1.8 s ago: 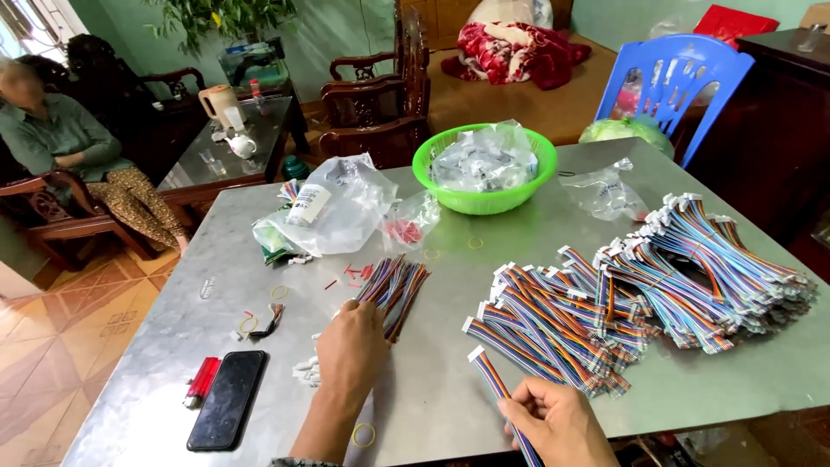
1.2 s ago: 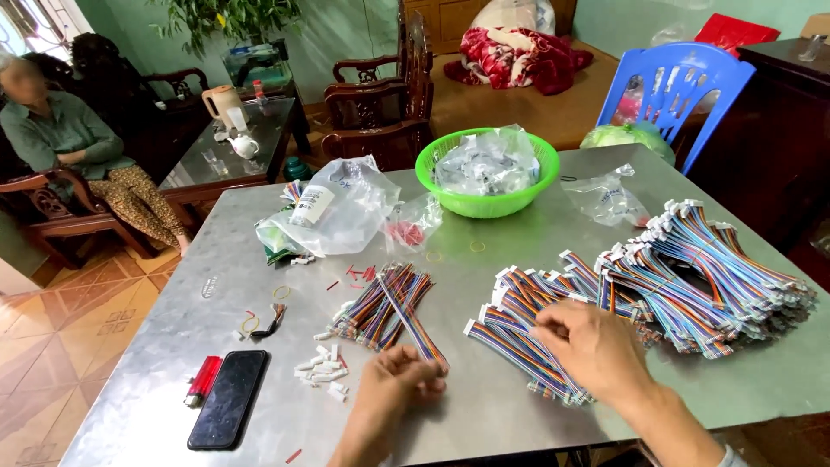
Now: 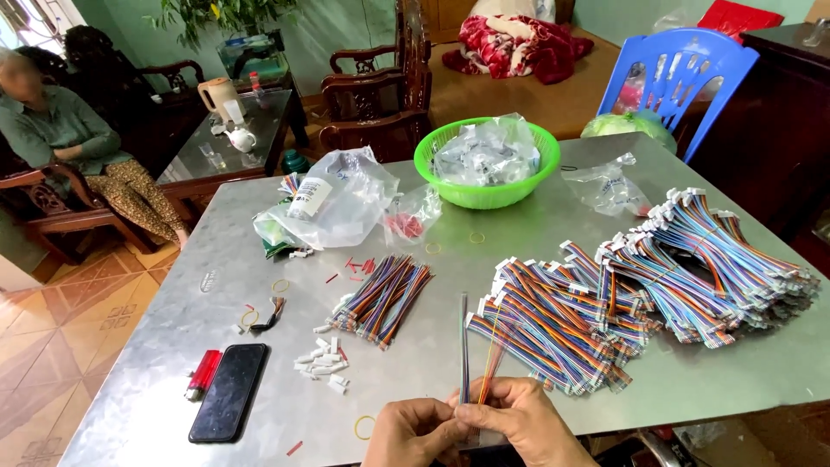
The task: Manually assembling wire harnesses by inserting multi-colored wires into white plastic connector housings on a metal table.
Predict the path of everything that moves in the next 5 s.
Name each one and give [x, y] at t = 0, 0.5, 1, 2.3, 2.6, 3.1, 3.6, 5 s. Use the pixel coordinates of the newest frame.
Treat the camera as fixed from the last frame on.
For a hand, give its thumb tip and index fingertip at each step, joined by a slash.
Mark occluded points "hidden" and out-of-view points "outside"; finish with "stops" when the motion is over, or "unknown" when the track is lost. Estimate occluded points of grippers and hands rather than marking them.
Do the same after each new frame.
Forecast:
multi-colored ribbon wire: [473, 374] [482, 387] [487, 407] [467, 435] [499, 423] [501, 414] [483, 405] [491, 407]
white plastic connector housing: [338, 384] [338, 384] [338, 384] [338, 384] [332, 394] [385, 392] [443, 390] [449, 393]
left hand: [470, 418]/[465, 433] [474, 442]/[462, 451] [443, 444]/[454, 438] [433, 412]/[424, 412] [333, 395]/[334, 396] [348, 407]/[356, 399] [438, 387]/[447, 373] [444, 400]/[449, 380]
right hand: [458, 408]/[451, 402] [464, 384]/[479, 391] [470, 380]/[479, 387] [444, 417]/[442, 426] [467, 406]/[470, 413] [466, 402]/[478, 418] [461, 405]/[467, 421] [467, 404]/[479, 415]

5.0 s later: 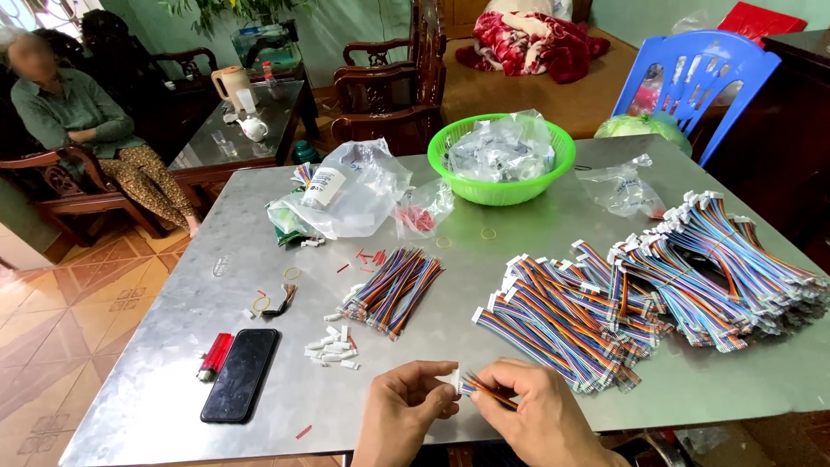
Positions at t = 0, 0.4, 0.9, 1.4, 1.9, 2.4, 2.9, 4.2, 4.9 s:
multi-colored ribbon wire: [499, 397] [498, 391] [498, 390] [491, 389] [492, 393] [473, 400] [470, 404] [465, 375] [483, 394]
white plastic connector housing: [458, 381] [459, 381] [460, 378] [463, 380] [461, 378] [457, 375] [460, 380] [446, 296] [474, 324]
left hand: [453, 388]/[458, 368] [457, 387]/[461, 370] [453, 383]/[462, 365] [453, 387]/[466, 368] [453, 384]/[462, 367] [455, 380]/[459, 393] [454, 377]/[451, 397] [482, 420]/[471, 423] [477, 440]/[466, 430]
right hand: [475, 393]/[488, 404] [477, 390]/[478, 398] [471, 392]/[473, 406] [470, 388]/[467, 396] [470, 389]/[465, 398] [463, 388]/[462, 400] [461, 392]/[461, 400] [471, 405]/[468, 407] [487, 364]/[484, 367]

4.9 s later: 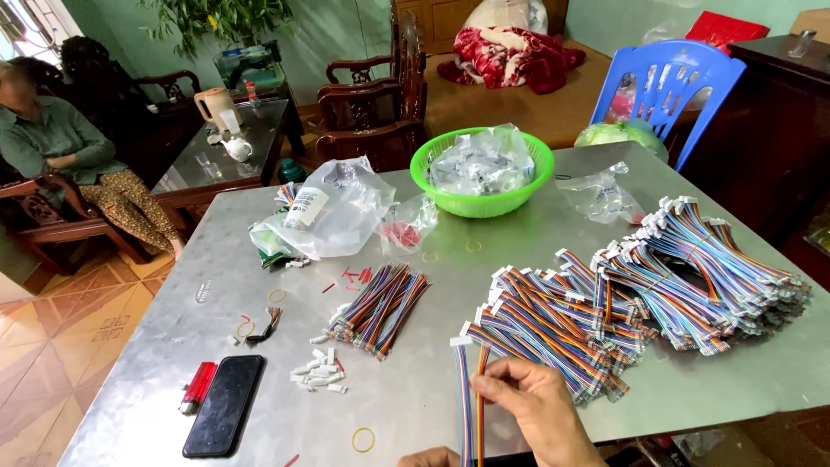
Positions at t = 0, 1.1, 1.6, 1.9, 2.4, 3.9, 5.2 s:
multi-colored ribbon wire: [472, 413] [475, 453] [483, 447] [481, 448] [484, 449] [470, 429] [504, 417]
white plastic connector housing: [460, 341] [448, 411] [442, 409] [446, 402] [450, 405] [451, 405] [465, 377]
left hand: [468, 461]/[458, 451] [449, 401]/[446, 410] [442, 409]/[447, 400] [443, 403]/[448, 393] [448, 404]/[454, 398] [450, 414]/[451, 399] [369, 342]/[363, 337]
right hand: [475, 381]/[472, 384] [452, 414]/[456, 428] [463, 400]/[468, 413] [464, 408]/[462, 420] [466, 410]/[470, 423] [461, 408]/[467, 421] [496, 413]/[512, 430]

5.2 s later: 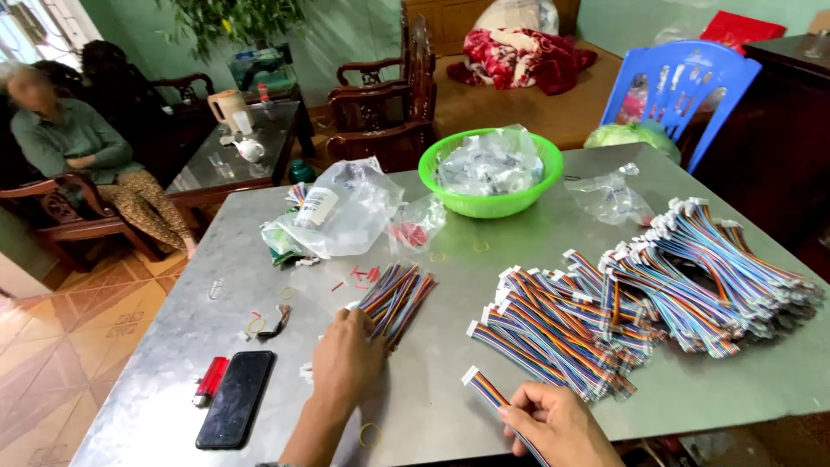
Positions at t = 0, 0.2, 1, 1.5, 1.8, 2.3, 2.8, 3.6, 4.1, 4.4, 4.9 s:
multi-colored ribbon wire: [373, 301] [382, 299] [449, 346] [411, 312] [405, 301] [452, 357] [460, 355] [485, 373] [487, 392] [488, 409] [475, 441]
left hand: [375, 340]/[370, 335] [369, 327]/[376, 326] [450, 391]/[428, 358] [422, 365]/[423, 352] [414, 338]/[413, 330] [460, 410]/[452, 380] [462, 414]/[439, 367] [468, 426]/[444, 366] unknown
right hand: [500, 411]/[516, 428] [501, 409]/[520, 429] [481, 369]/[481, 375] [468, 394]/[467, 396] [483, 394]/[481, 397] [467, 393]/[461, 403] [462, 408]/[467, 418] [459, 409]/[467, 417] [468, 387]/[481, 395] [478, 373]/[495, 379] [446, 431]/[463, 441]

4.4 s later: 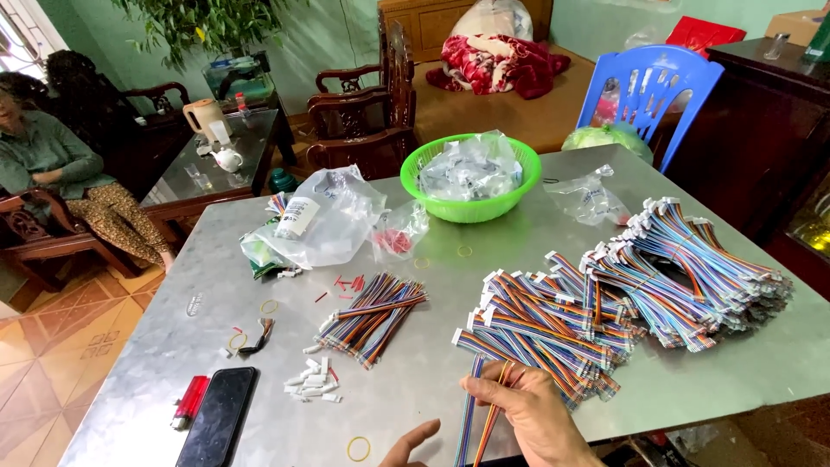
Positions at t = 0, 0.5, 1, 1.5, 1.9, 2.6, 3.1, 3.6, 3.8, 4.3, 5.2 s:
multi-colored ribbon wire: [479, 418] [467, 451] [473, 453] [485, 435] [490, 415] [476, 413] [481, 414] stops
white plastic connector housing: [331, 397] [331, 397] [331, 397] hidden hidden [434, 407] [436, 411] stops
right hand: [468, 381]/[485, 386] [437, 443]/[455, 452] [444, 446]/[463, 452] [452, 418]/[451, 425] [463, 414]/[470, 424] [454, 422]/[468, 432] [457, 420]/[464, 434] [462, 421]/[471, 439] [462, 418]/[472, 439] [458, 421]/[473, 438] [457, 414]/[455, 427]

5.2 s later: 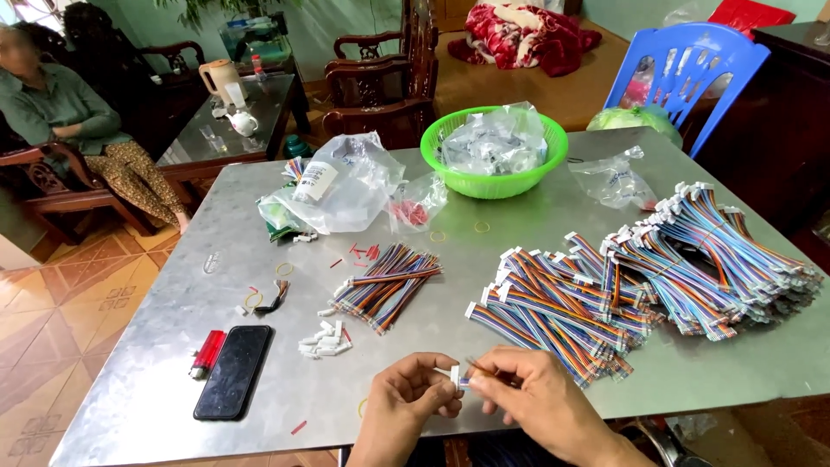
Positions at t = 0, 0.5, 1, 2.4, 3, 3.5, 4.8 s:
multi-colored ribbon wire: [495, 380] [493, 383] [489, 387] [487, 389] [478, 397] [474, 392] [497, 380]
white plastic connector housing: [455, 376] [455, 376] [456, 377] [456, 374] [456, 375] [455, 374] [481, 310]
left hand: [456, 384]/[456, 368] [454, 383]/[457, 369] [455, 383]/[457, 370] [450, 372]/[456, 380] [450, 374]/[446, 394] [450, 371]/[445, 393] [511, 438]/[505, 443]
right hand: [470, 381]/[467, 393] [466, 387]/[467, 392] [466, 395]/[476, 406] [463, 385]/[472, 399] [458, 381]/[462, 399] [456, 397]/[475, 412] [490, 336]/[473, 343]

